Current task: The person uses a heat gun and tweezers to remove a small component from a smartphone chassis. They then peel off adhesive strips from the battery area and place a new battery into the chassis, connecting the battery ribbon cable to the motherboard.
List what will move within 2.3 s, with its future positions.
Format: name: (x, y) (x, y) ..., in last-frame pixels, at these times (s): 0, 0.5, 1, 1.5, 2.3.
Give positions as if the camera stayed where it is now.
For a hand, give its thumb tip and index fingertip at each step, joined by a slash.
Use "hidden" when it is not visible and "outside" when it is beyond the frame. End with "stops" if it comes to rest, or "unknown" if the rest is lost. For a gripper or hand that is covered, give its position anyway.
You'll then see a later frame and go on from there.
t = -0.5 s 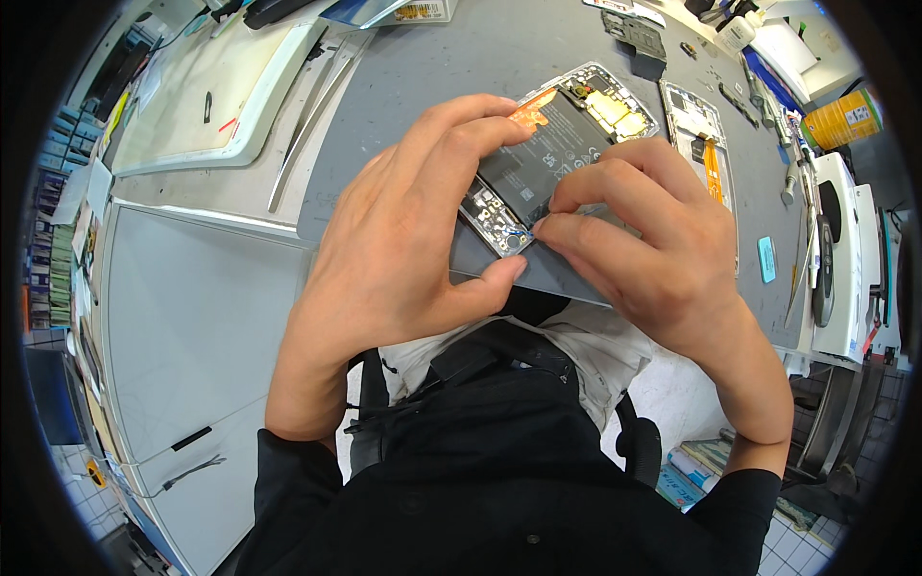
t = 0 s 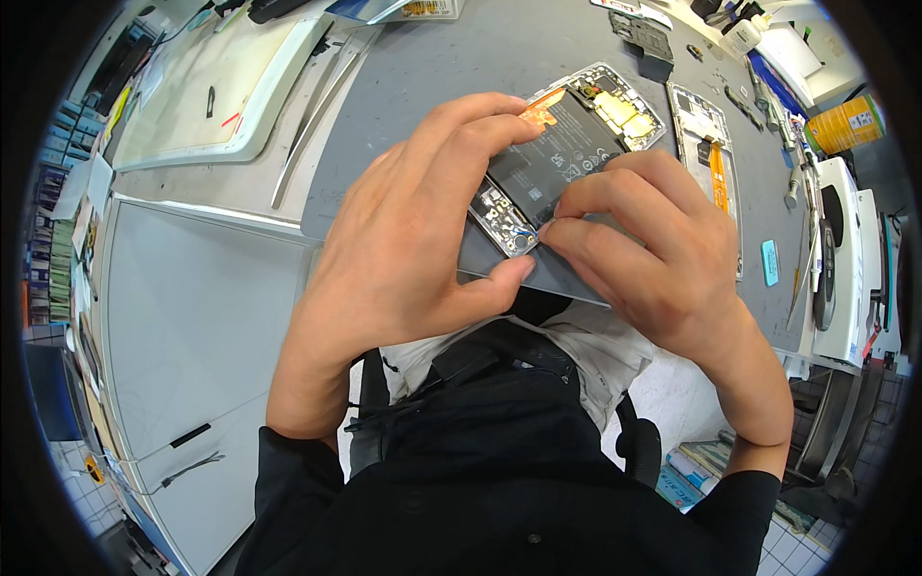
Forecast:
opened smartphone with black battery: (563, 154) (555, 158) (545, 148) (558, 148) (558, 154)
thin blue antenna cable: (533, 232) (544, 233) (589, 208) stops
long metal tweezers: hidden hidden hidden (834, 269) (652, 318)
left hand: (493, 249)/(528, 129) (496, 256)/(529, 146) (460, 244)/(489, 124) (465, 243)/(494, 177) (491, 263)/(511, 178)
right hand: (573, 247)/(560, 229) (587, 241)/(578, 219) (802, 240)/(802, 213) (839, 272)/(837, 246) (605, 304)/(595, 276)

